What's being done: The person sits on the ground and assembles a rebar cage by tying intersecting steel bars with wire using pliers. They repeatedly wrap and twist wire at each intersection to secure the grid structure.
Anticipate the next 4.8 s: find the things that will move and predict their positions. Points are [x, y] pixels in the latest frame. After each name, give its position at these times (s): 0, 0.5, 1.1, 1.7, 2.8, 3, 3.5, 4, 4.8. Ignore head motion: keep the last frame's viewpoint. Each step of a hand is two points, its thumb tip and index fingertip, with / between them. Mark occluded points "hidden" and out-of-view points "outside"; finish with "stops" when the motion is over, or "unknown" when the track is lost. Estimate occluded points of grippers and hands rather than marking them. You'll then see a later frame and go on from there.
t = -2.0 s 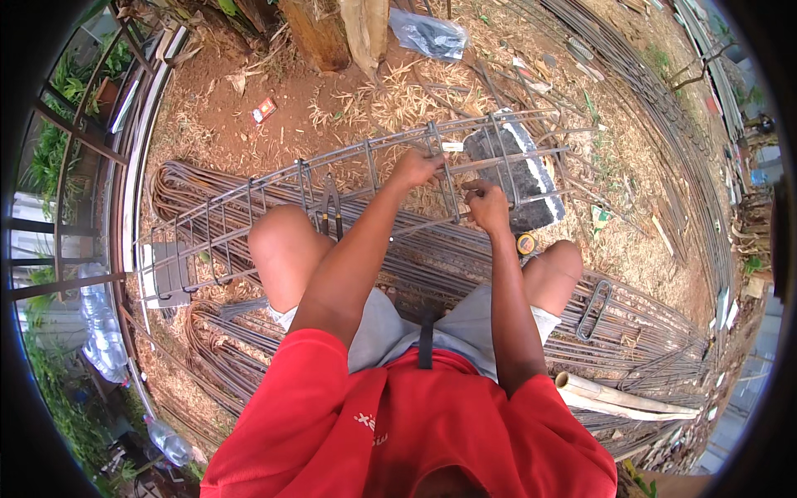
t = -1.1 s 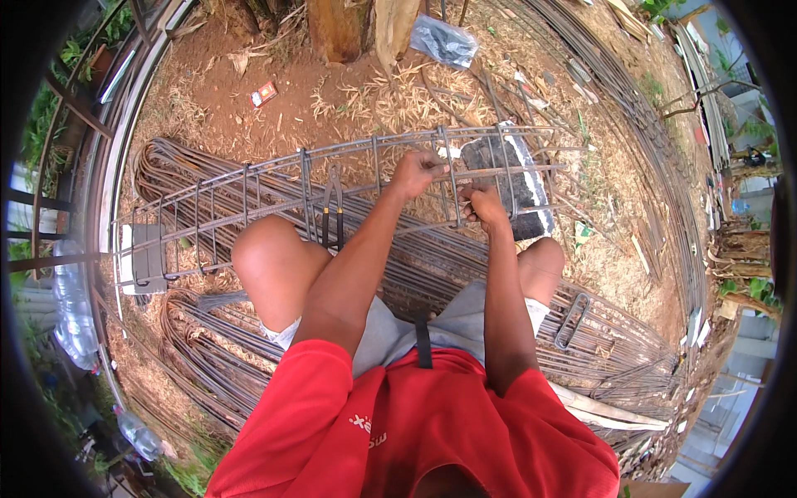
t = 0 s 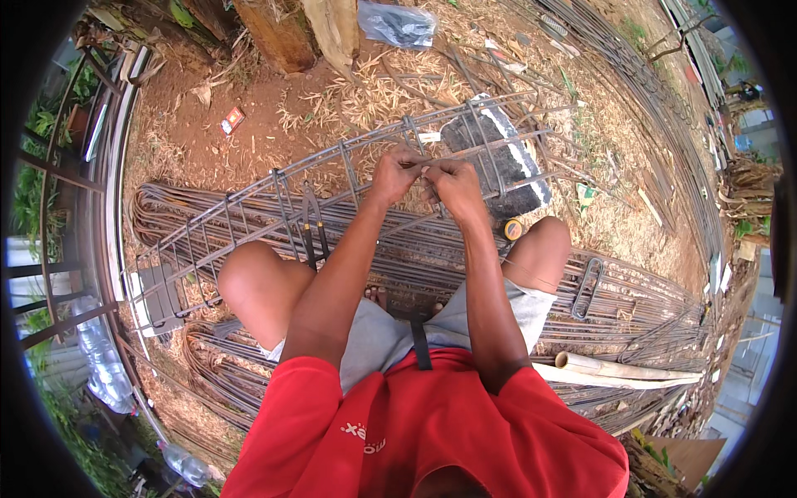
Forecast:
pliers with black and yellow handles: [313, 223] [313, 223] [313, 223] [311, 232] [476, 156] [458, 155] [451, 148] [450, 145] [479, 138]
left hand: [422, 167]/[424, 159] [429, 163]/[427, 159] [393, 151]/[387, 144] [304, 187]/[285, 179] [443, 191]/[420, 171] [444, 185]/[424, 164] [445, 181]/[426, 166] [445, 182]/[427, 168] [482, 152]/[472, 136]
right hand: [427, 171]/[426, 172] [435, 163]/[444, 166] [432, 156]/[438, 164] [450, 154]/[449, 164] [505, 121]/[491, 121] [484, 124]/[481, 106] [477, 128]/[478, 102] [463, 115]/[464, 111] [489, 105]/[490, 118]

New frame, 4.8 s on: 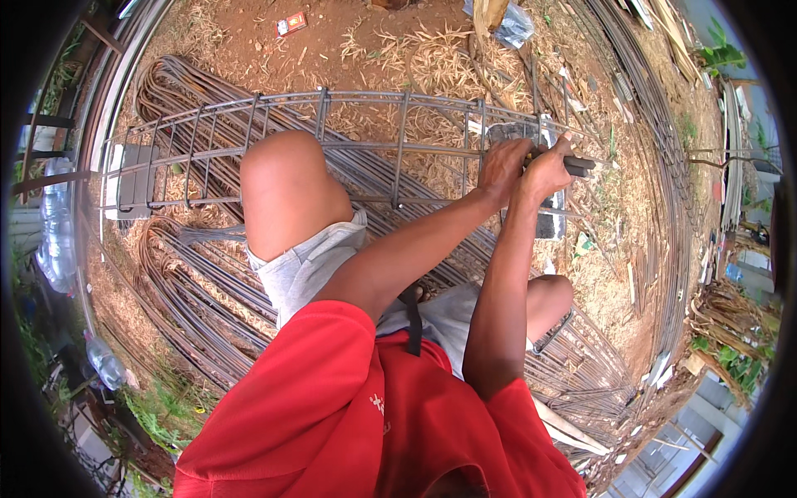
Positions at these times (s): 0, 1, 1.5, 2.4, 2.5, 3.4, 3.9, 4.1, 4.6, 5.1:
pliers with black and yellow handles: [543, 157] [546, 186] [548, 128] [538, 128] [536, 119] [545, 149] [544, 158] [548, 191] [514, 245] [483, 262]
left hand: [535, 169]/[533, 150] [551, 192]/[547, 171] [550, 171]/[544, 157] [533, 162]/[535, 144] [534, 155]/[534, 136] [555, 169]/[544, 156] [537, 180]/[530, 171] [533, 203]/[532, 182] [504, 257]/[501, 239] [468, 269]/[464, 250]
right hand: [564, 132]/[555, 143] [595, 176]/[584, 180] [575, 108]/[564, 97] [583, 91]/[554, 103] [577, 79]/[547, 93] [605, 124]/[577, 128] [597, 137]/[586, 162] [600, 198]/[588, 200] [559, 243]/[548, 253] [487, 296]/[482, 276]

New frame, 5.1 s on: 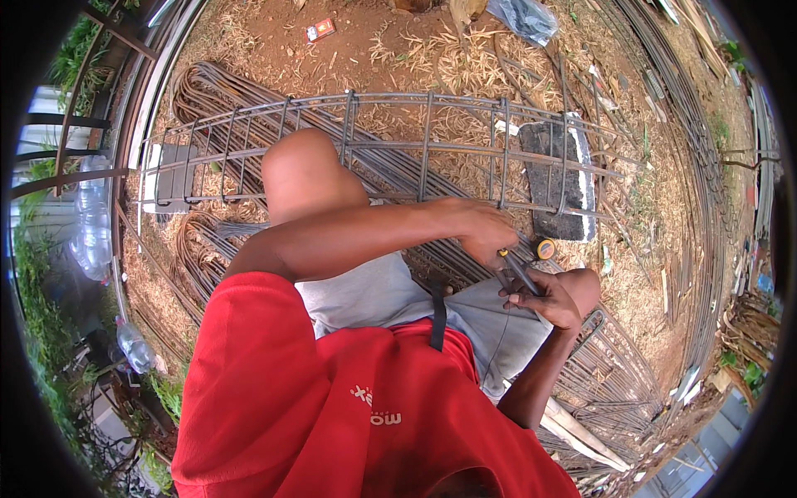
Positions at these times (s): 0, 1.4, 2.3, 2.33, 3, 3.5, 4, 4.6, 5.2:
pliers with black and yellow handles: [511, 261] [536, 218] [540, 185] [548, 185] [529, 197] [517, 196] [573, 223] [514, 196] [517, 217]
thin tie wire: hidden [519, 316] hidden hidden [501, 305] [502, 304] [510, 307] [523, 310] hidden
left hand: [493, 267]/[491, 248] [478, 216]/[485, 212] [468, 210]/[465, 209] [468, 210]/[465, 209] [466, 210]/[465, 210] [468, 209]/[467, 209] [463, 215]/[468, 214] [502, 214]/[506, 209] [539, 211]/[537, 202]
right hand: [511, 295]/[508, 275] [530, 238]/[526, 233] [530, 211]/[525, 208] [534, 210]/[530, 206] [517, 221]/[524, 214] [519, 223]/[530, 211] [546, 206]/[556, 197] [526, 225]/[529, 209] [546, 229]/[537, 221]

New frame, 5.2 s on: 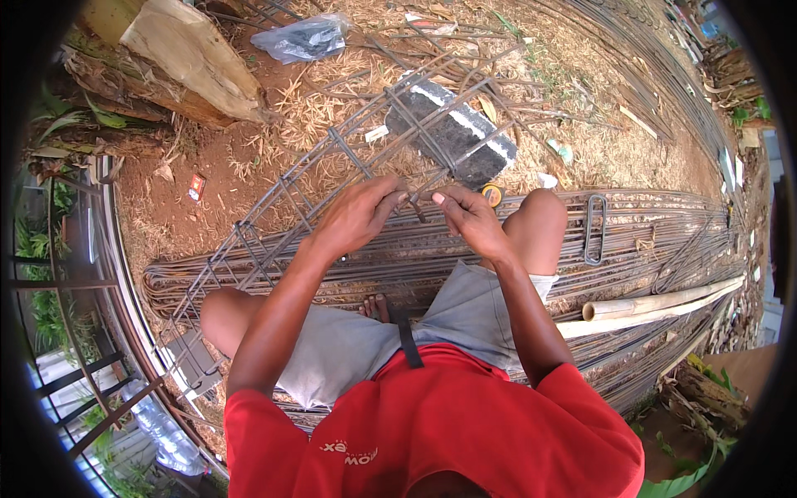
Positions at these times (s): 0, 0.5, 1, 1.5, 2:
thin tie wire: hidden hidden hidden [429, 236] [445, 239]
left hand: [404, 197]/[401, 190] [412, 125]/[406, 127] [399, 121]/[396, 123] [408, 125]/[401, 124] [408, 133]/[407, 126]
right hand: [436, 199]/[429, 196] [481, 131]/[475, 128] [441, 131]/[438, 127] [423, 122]/[416, 127] [417, 137]/[408, 133]

